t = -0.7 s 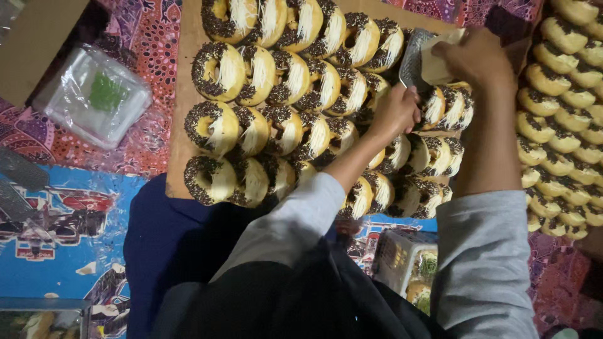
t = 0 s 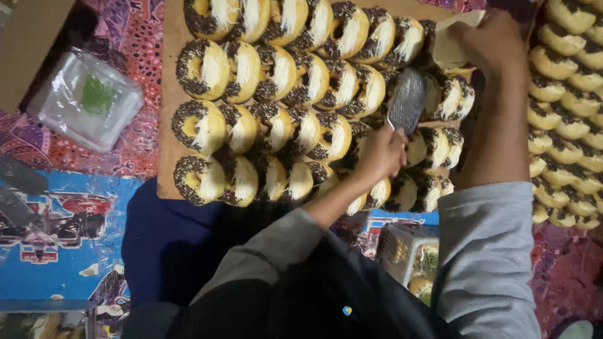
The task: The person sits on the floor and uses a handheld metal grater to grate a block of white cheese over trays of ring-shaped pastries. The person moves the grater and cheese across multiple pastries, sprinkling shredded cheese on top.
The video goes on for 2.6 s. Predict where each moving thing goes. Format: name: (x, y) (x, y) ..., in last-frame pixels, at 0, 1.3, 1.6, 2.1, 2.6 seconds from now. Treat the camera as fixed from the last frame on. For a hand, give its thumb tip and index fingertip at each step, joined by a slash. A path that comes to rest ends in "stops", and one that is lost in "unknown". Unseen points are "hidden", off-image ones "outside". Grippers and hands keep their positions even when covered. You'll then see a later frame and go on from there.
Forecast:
handheld metal grater: (406, 102) (453, 58) (446, 58) (451, 102) (453, 66)
block of white cheese: (456, 40) (482, 55) (466, 46) (502, 60) (470, 64)
left hand: (401, 136)/(405, 143) (450, 88)/(452, 99) (445, 93)/(448, 100) (443, 134)/(442, 141) (458, 91)/(454, 105)
right hand: (454, 32)/(464, 28) (482, 46)/(496, 51) (469, 36)/(485, 38) (504, 53)/(513, 45) (473, 55)/(483, 58)

